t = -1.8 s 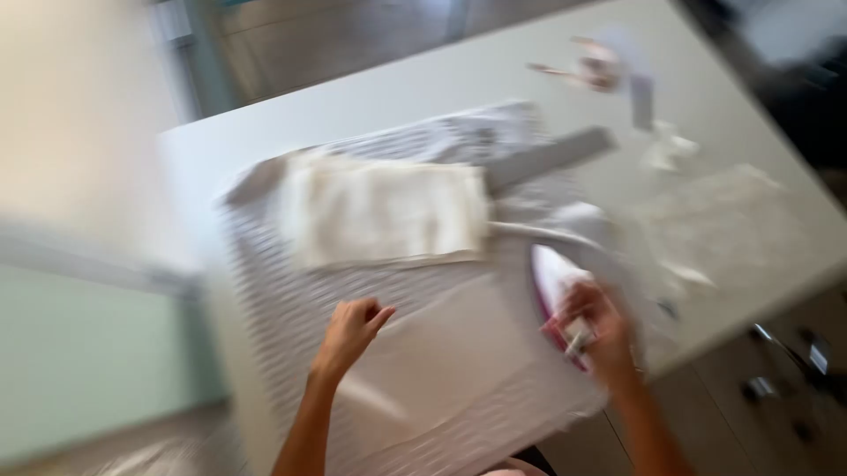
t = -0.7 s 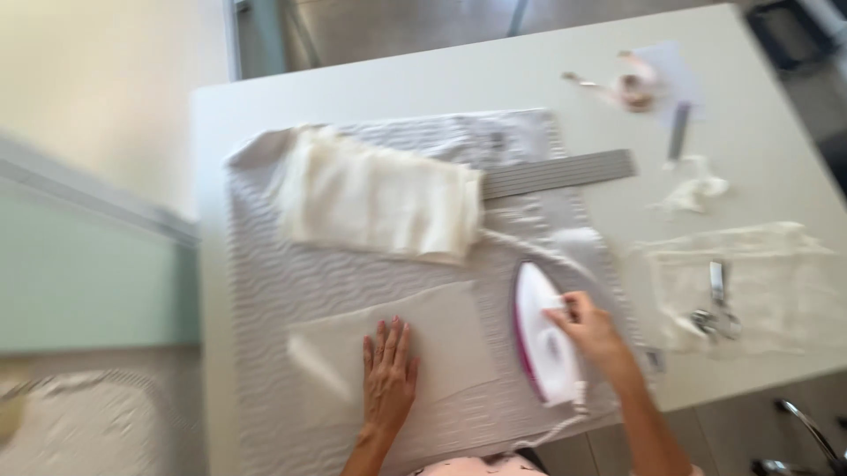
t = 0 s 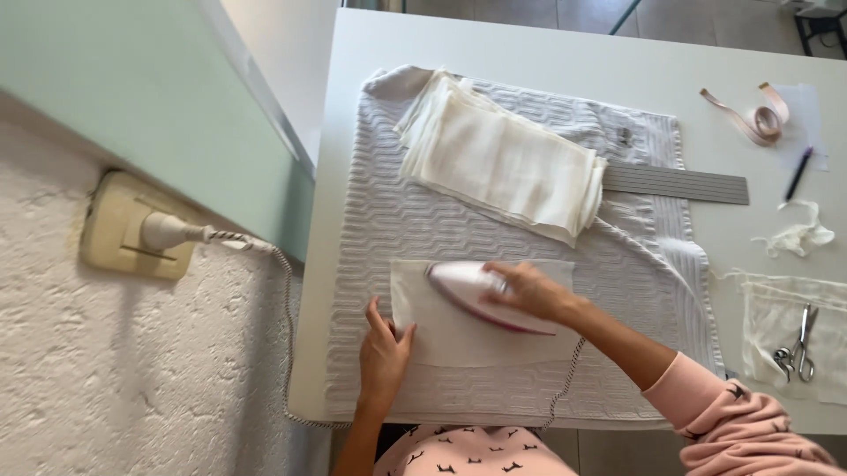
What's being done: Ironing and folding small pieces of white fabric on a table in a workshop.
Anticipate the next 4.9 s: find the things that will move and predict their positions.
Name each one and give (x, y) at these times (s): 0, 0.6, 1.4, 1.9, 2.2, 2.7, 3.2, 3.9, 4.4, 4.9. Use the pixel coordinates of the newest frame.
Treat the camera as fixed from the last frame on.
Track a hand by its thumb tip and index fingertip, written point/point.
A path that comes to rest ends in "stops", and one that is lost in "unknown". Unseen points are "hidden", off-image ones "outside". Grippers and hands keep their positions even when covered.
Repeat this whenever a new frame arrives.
white and magenta iron: (487, 296) (434, 286) (629, 336) (666, 339) stops
rectangular white fabric piece: (479, 317) (479, 317) (479, 317) (476, 314) (471, 312) (463, 282) (471, 269) (471, 336) (478, 348) (485, 335)
left hand: (412, 329)/(377, 298) (372, 350)/(359, 338) (459, 289)/(440, 255) (432, 277)/(426, 270) (409, 272)/(412, 261) (424, 290)/(433, 281) (369, 273)/(378, 261) (478, 356)/(473, 354) (568, 359)/(577, 347) (590, 348)/(591, 348)
right hand: (482, 297)/(479, 274) (411, 281)/(417, 256) (631, 320)/(648, 309) (500, 287)/(494, 244) (552, 285)/(550, 278) (471, 290)/(466, 243) (582, 268)/(579, 257) (584, 365)/(598, 354) (570, 366)/(583, 366) (574, 367)/(583, 363)

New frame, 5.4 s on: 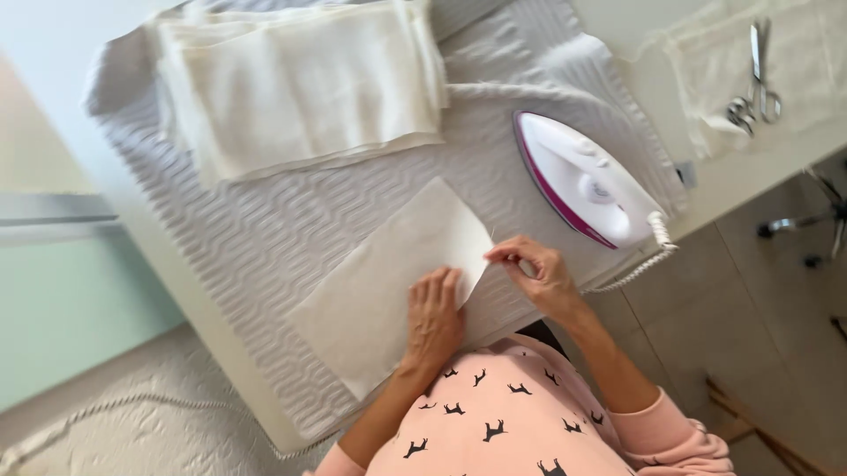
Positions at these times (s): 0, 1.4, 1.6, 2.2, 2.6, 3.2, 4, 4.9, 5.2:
white and magenta iron: (586, 181) (586, 181) (586, 181) (586, 181) (586, 181) (548, 240) (521, 247) (466, 283) (447, 297)
rectangular white fabric piece: (389, 286) (358, 225) (354, 228) (356, 219) (354, 225) (358, 222) (355, 220) (348, 221) (348, 221)
left hand: (462, 303)/(460, 269) (464, 300)/(456, 286) (467, 297)/(458, 279) (459, 276)/(453, 280) (463, 276)/(456, 281) (467, 273)/(457, 276) (396, 327)/(391, 329) (391, 324)/(386, 332) (382, 327)/(377, 329)
right hand: (497, 261)/(487, 261) (475, 280)/(460, 273) (478, 275)/(465, 276) (470, 272)/(471, 264) (562, 164)/(574, 129) (551, 270)/(560, 239) (523, 279)/(532, 251) (466, 320)/(474, 292) (445, 336)/(453, 306)

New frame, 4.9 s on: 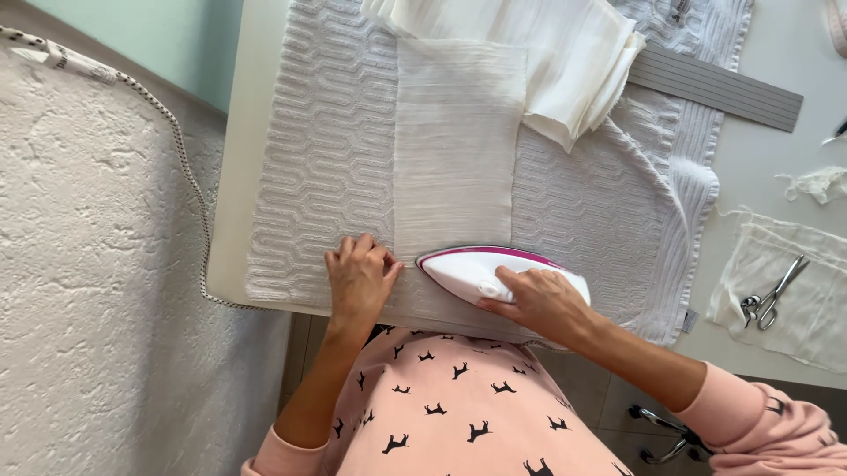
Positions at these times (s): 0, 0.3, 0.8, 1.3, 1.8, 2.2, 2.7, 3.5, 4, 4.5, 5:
white and magenta iron: (498, 278) (477, 277) (481, 284) (520, 287) (524, 286) (464, 276) (452, 276) (535, 291) (456, 280) (605, 286) (618, 288)
left hand: (399, 264)/(389, 267) (389, 261)/(384, 259) (373, 286)/(380, 260) (432, 304)/(422, 269) (429, 304)/(415, 271) (375, 296)/(347, 266) (363, 293)/(334, 267) (425, 305)/(413, 269) (376, 296)/(366, 262) (408, 282)/(421, 271) (401, 275)/(411, 268)
right hand: (484, 306)/(502, 289) (461, 305)/(480, 287) (462, 310)/(483, 287) (509, 309)/(527, 290) (516, 311)/(527, 291) (442, 305)/(465, 283) (430, 304)/(454, 282) (521, 310)/(539, 293) (434, 307)/(454, 283) (596, 289)/(621, 289) (506, 276)/(503, 269)

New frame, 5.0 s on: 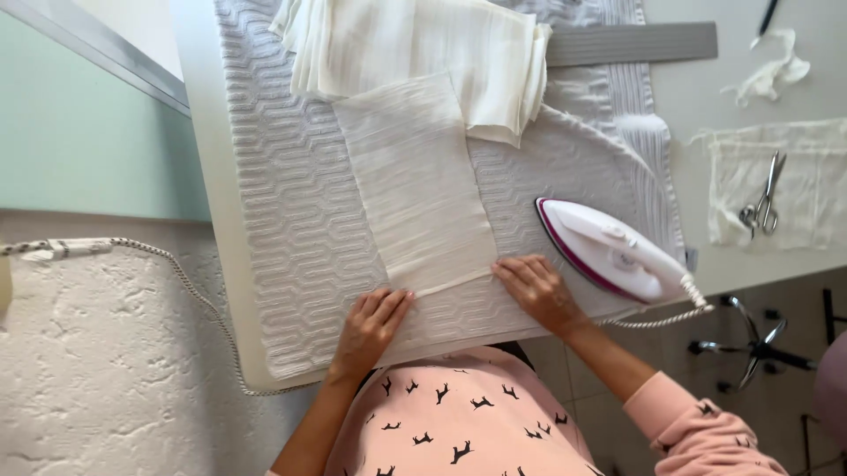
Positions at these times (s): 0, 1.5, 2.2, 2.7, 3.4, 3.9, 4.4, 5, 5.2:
white and magenta iron: (610, 250) (610, 250) (610, 250) (601, 245) (524, 209) (503, 206) (465, 202) (444, 206) (428, 207)
rectangular white fabric piece: (417, 185) (430, 279) (433, 280) (432, 281) stops
left hand: (404, 306)/(411, 296) (400, 223)/(391, 207) (448, 214)/(459, 206) (445, 220)/(461, 202) (417, 210)/(429, 205) (372, 219)/(382, 213) (362, 221)/(371, 216) (343, 228)/(358, 220) (314, 237)/(326, 211)
right hand: (501, 273)/(497, 268) (463, 204)/(465, 192) (472, 203)/(471, 200) (605, 258)/(618, 240) (521, 219)/(546, 211) (497, 221)/(521, 207) (459, 221)/(482, 204) (434, 226)/(455, 209) (413, 226)/(435, 209)

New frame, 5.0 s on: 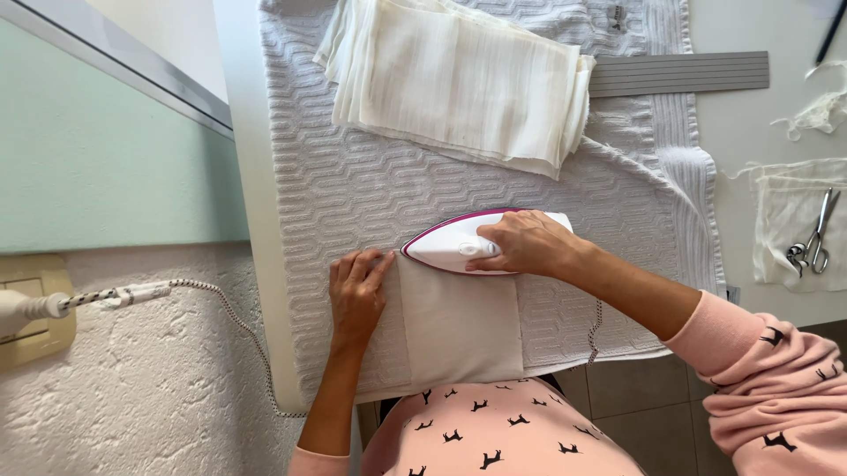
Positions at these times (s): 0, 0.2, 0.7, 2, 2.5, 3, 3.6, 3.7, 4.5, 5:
white and magenta iron: (480, 243) (463, 243) (454, 246) (468, 247) (438, 246) (469, 246) (522, 249) (502, 251) (484, 248) (644, 266)
left hand: (381, 265)/(395, 256) (351, 271)/(364, 247) (358, 288)/(353, 242) (394, 288)/(359, 255) (353, 285)/(322, 257) (384, 280)/(361, 245) (417, 285)/(405, 250) (399, 281)/(381, 248) (380, 261)/(392, 241) (507, 250)/(507, 244)
right hand: (472, 267)/(492, 249) (451, 267)/(472, 248) (438, 264)/(461, 246) (454, 267)/(476, 246) (419, 267)/(445, 246) (453, 261)/(475, 243) (509, 261)/(532, 246) (494, 274)/(514, 254) (465, 259)/(491, 247) (650, 258)/(677, 268)

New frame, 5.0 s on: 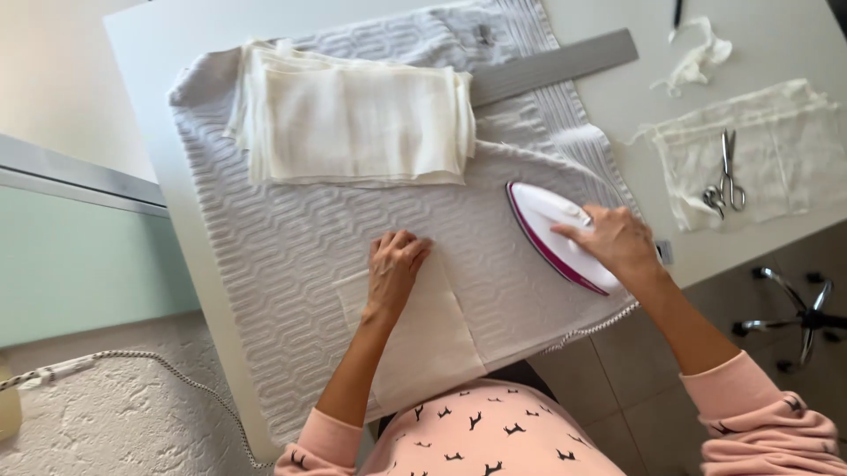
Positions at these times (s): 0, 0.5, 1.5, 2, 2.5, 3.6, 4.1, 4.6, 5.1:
rectangular white fabric piece: (413, 325) (409, 328) (359, 254) (349, 113) (372, 111) stops
rectangular white fabric piece: (749, 159) (749, 159) (749, 159) (749, 159) (749, 159) outside (596, 184) (355, 261) (393, 303)
metal scissors: (725, 178) (725, 178) (725, 178) (725, 178) (718, 176) outside (791, 132) (497, 247) hidden
left hand: (430, 253)/(430, 248) (431, 254)/(428, 251) (261, 152)/(249, 128) (264, 67)/(235, 34) (664, 143)/(667, 137) outside (516, 200)/(531, 180) (259, 354)/(258, 341) (314, 409)/(315, 391)
right hand: (553, 228)/(585, 231) (451, 289)/(455, 247) (437, 251)/(436, 249) (478, 63)/(482, 38) (716, 174)/(726, 180) outside (740, 149)/(736, 136) (487, 251)/(483, 234) (538, 306)/(528, 293)

